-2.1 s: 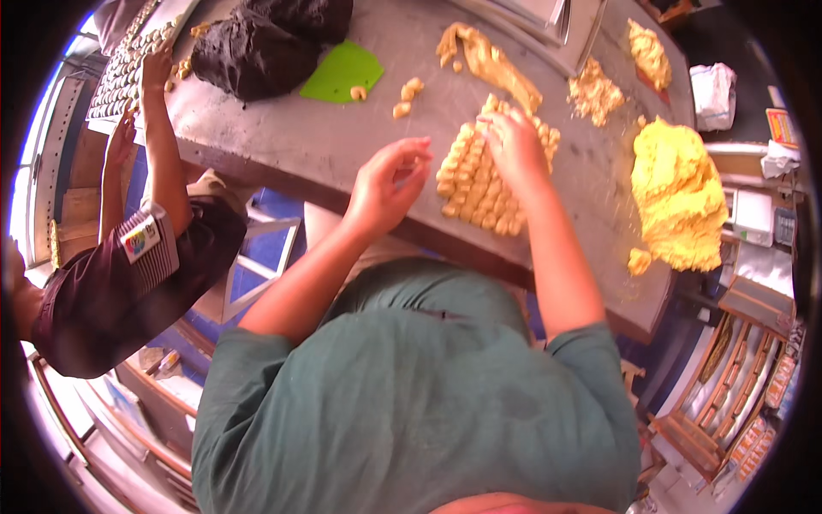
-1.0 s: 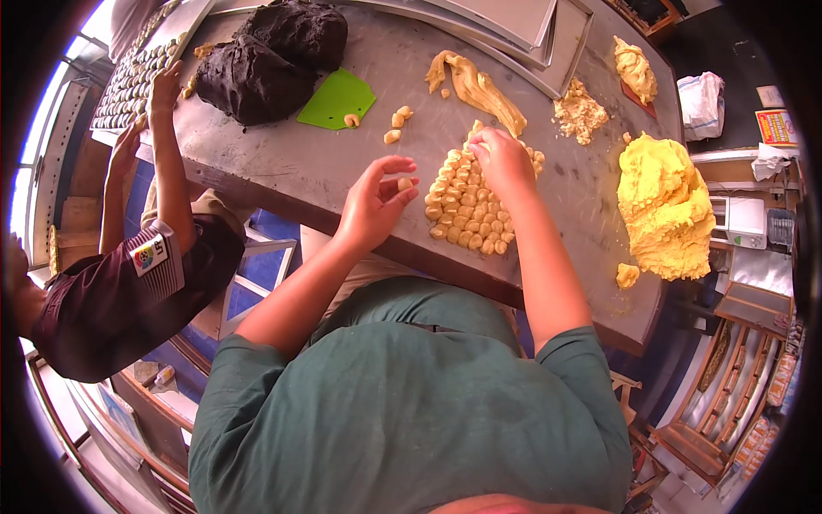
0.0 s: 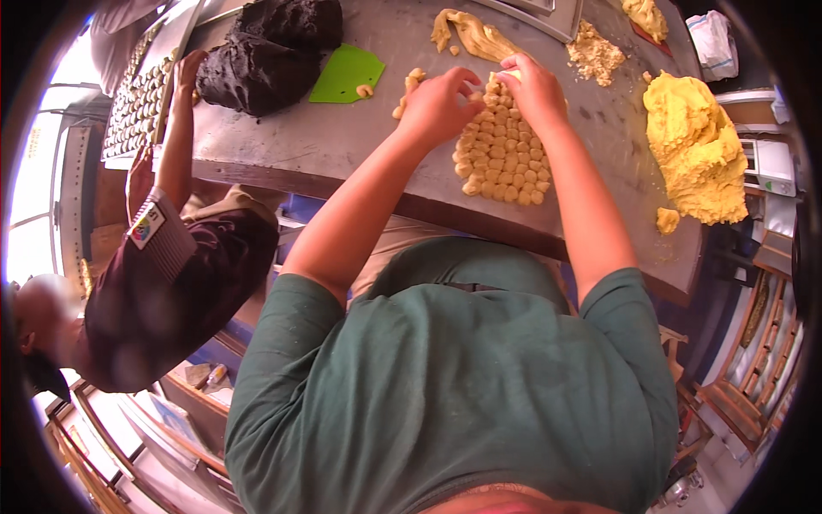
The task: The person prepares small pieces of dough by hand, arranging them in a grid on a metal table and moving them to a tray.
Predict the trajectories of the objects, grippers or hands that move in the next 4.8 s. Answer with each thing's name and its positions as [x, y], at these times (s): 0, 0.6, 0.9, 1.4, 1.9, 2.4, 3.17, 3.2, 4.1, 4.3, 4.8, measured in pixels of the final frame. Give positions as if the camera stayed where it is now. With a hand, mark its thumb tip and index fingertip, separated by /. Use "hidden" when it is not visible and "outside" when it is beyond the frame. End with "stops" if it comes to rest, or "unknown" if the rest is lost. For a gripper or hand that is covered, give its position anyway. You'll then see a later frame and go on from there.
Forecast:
pale lump of dough: [510, 76] [520, 81] [532, 85] [525, 97] [517, 95] [522, 102] [513, 119] [513, 118] [517, 119] [508, 130] [512, 122]
small dough piece: [477, 99] [434, 148] [428, 135] hidden hidden hidden hidden hidden [426, 113] stops
left hand: [482, 109]/[471, 84] [431, 146]/[435, 136] [435, 140]/[435, 121] [437, 142]/[437, 125] [428, 132]/[435, 124] [433, 139]/[431, 129] [444, 113]/[443, 97] [449, 107]/[449, 91] [442, 143]/[449, 132] [440, 135]/[448, 123] [446, 137]/[447, 121]
right hand: [500, 72]/[505, 65] [512, 77]/[517, 69] [520, 82]/[523, 73] [512, 95]/[517, 87] [513, 94]/[518, 87] [516, 102]/[516, 94] [505, 122]/[511, 116] [503, 121]/[509, 117] [510, 121]/[512, 115] [504, 129]/[505, 123] [506, 120]/[509, 116]

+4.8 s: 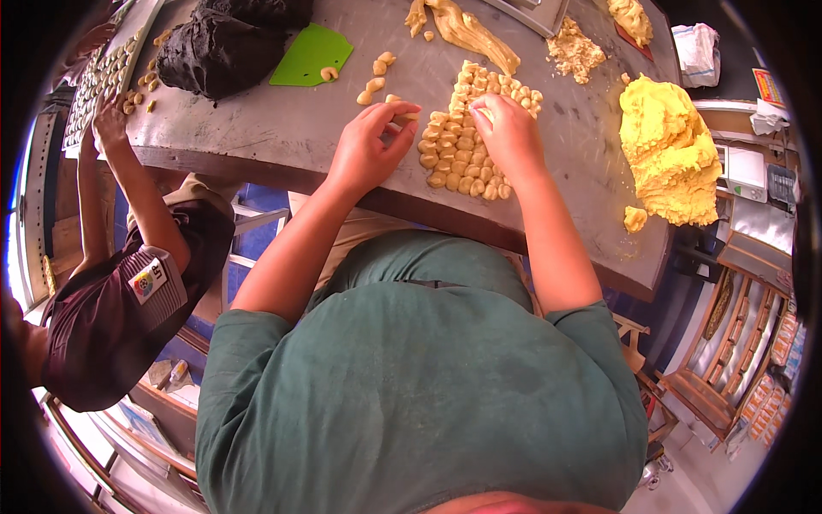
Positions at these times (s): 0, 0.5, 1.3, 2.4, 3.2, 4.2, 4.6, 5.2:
pale lump of dough: [483, 113] [487, 120] [481, 132] [475, 152] [485, 169] [490, 180] [480, 170] hidden
small dough piece: [406, 117] [403, 113] [398, 107] hidden [367, 74] stops
left hand: [413, 126]/[415, 108] [403, 126]/[410, 115] [403, 112]/[408, 102] [421, 84]/[425, 57] [415, 109]/[407, 84] [396, 111]/[397, 102] [400, 120]/[399, 104] [431, 122]/[430, 109]
right hand: [476, 110]/[479, 107] [477, 118]/[482, 114] [470, 133]/[474, 124] [465, 152]/[471, 146] [475, 170]/[477, 159] [477, 182]/[481, 172] [478, 173]/[482, 168] [482, 163]/[487, 151]

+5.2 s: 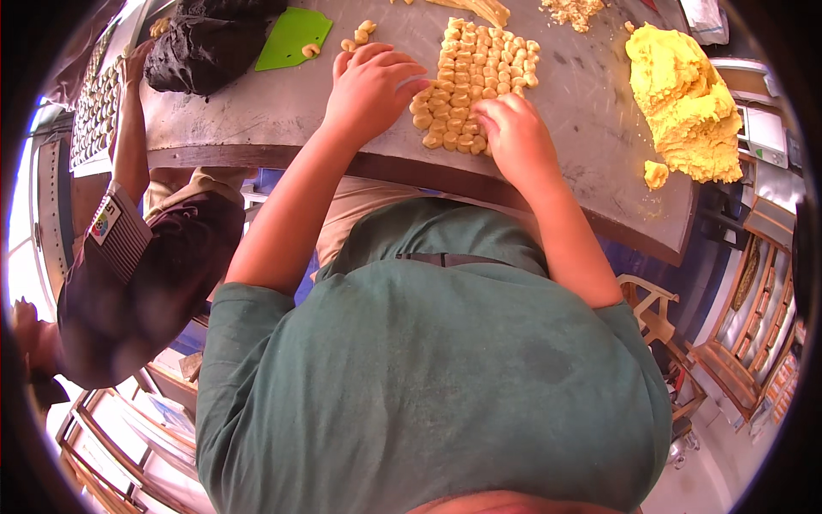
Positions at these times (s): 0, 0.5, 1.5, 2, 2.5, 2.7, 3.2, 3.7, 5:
pale lump of dough: hidden hidden [487, 83] [489, 72] [502, 76] [488, 70] [490, 60] [501, 50] [491, 42]
small dough piece: hidden [420, 68] [404, 72] [396, 74] [376, 69] [376, 69] [376, 69] hidden hidden
small dough piece: hidden hidden hidden [420, 95] [420, 95] [420, 95] [421, 97] [418, 96] [389, 72]
left hand: [421, 84]/[418, 71] [427, 84]/[422, 63] [395, 84]/[407, 71] [411, 94]/[407, 72] [409, 93]/[417, 77] [419, 99]/[419, 86] [424, 103]/[420, 91] [421, 102]/[419, 88] [383, 77]/[391, 64]
right hand: [480, 119]/[483, 107] [479, 111]/[484, 99] [478, 85]/[483, 79] [481, 63]/[485, 62] [492, 74]/[493, 66] [482, 73]/[483, 64] [479, 57]/[485, 51] [487, 49]/[494, 42] [488, 44]/[491, 36]

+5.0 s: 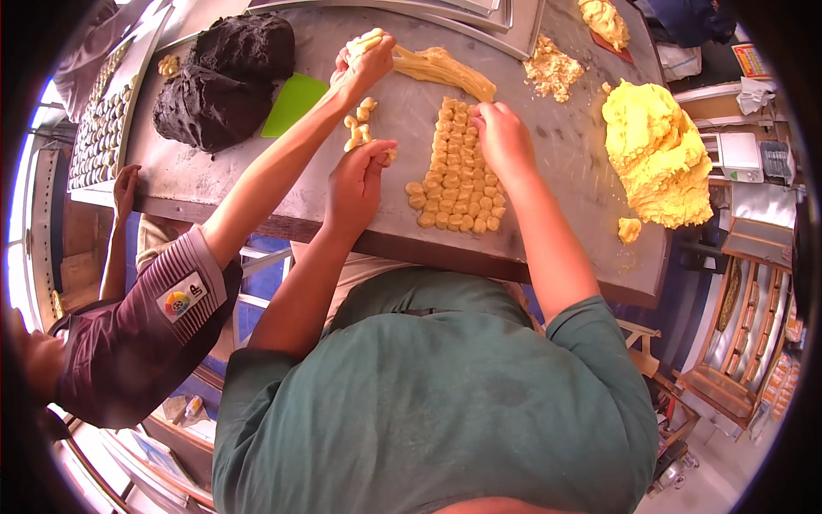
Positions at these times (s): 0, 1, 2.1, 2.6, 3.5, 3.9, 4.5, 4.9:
pale lump of dough: [479, 118] [481, 100] hidden [532, 154] [534, 161] [531, 162] [536, 149] [548, 145]
left hand: [383, 157]/[390, 144] [374, 158]/[383, 145] [404, 161]/[400, 143] [396, 153]/[401, 137] [388, 200]/[381, 181] [381, 197]/[380, 182] [374, 182]/[374, 166] [376, 184]/[374, 167]
right hand: [476, 121]/[479, 112] [482, 100]/[482, 92] [523, 135]/[525, 127] [525, 148]/[526, 143] [527, 153]/[526, 148] [523, 156]/[524, 153] [533, 144]/[533, 137] [546, 139]/[544, 133]

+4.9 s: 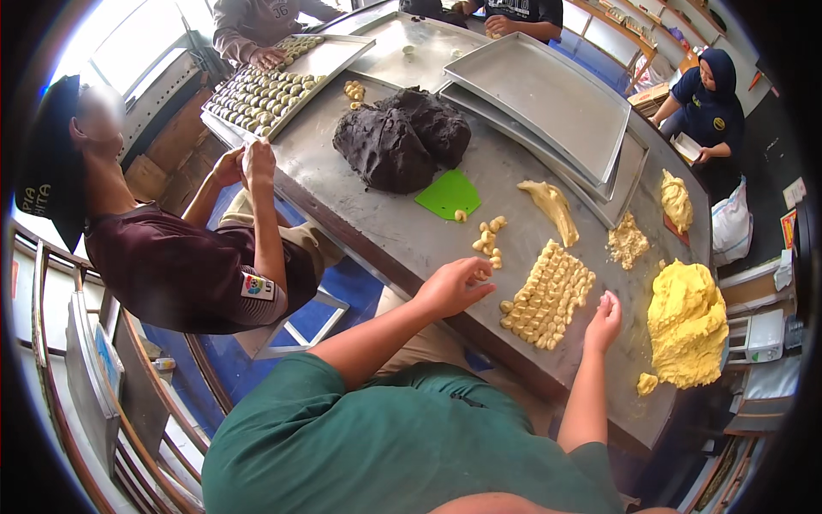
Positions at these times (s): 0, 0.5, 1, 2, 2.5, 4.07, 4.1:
pale lump of dough: [606, 303] [606, 296] [573, 271] [601, 316] [598, 310] [570, 289] [575, 289]
small dough piece: [480, 274] [497, 263] stops
small dough piece: [506, 306] [506, 306] [504, 311] hidden hidden [498, 262] [498, 262]
left hand: [484, 280]/[488, 267] [490, 269]/[504, 263] [501, 315]/[499, 301] [505, 295]/[508, 283] [502, 290]/[510, 278] [502, 294]/[510, 287] [502, 295]/[509, 287]
right hand: [607, 297]/[606, 293] [604, 291]/[605, 287] [572, 270]/[576, 262] [601, 304]/[602, 301] [595, 304]/[595, 301] [568, 283]/[573, 278] [570, 283]/[575, 278]

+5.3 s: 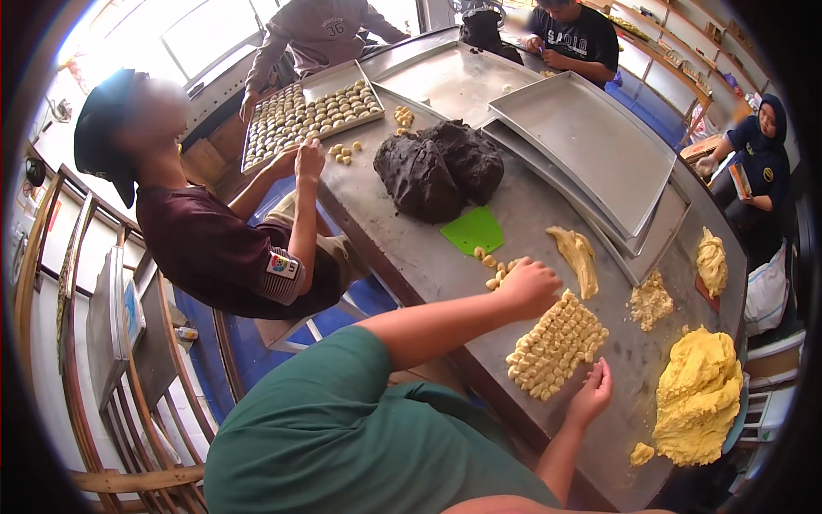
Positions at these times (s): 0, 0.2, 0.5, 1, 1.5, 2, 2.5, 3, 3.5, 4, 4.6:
pale lump of dough: [598, 374] [597, 374] [594, 369] [587, 359] [579, 348] [565, 357] [563, 363] [553, 372] hidden hidden hidden
small dough piece: hidden hidden hidden hidden [504, 334] [503, 332] [504, 316] [504, 322] hidden hidden hidden
small dough piece: hidden hidden hidden hidden hidden hidden hidden hidden hidden [555, 303] [522, 321]
left hand: [553, 302]/[554, 292] [561, 294]/[552, 291] [572, 294]/[560, 291] [578, 281]/[573, 266] [498, 330]/[507, 326] [504, 332]/[509, 323] [507, 320]/[513, 313] [506, 334]/[512, 323] [529, 296]/[543, 286] [559, 301]/[556, 290] [518, 321]/[525, 313]
right hand: [597, 367]/[600, 360] [595, 365]/[598, 360] [593, 364]/[595, 364] [597, 363]/[601, 359] [575, 344]/[582, 337] [563, 355]/[569, 349] [557, 361]/[563, 356] [549, 374]/[554, 370] [546, 375]/[553, 370] [529, 386]/[535, 381] [530, 394]/[540, 390]

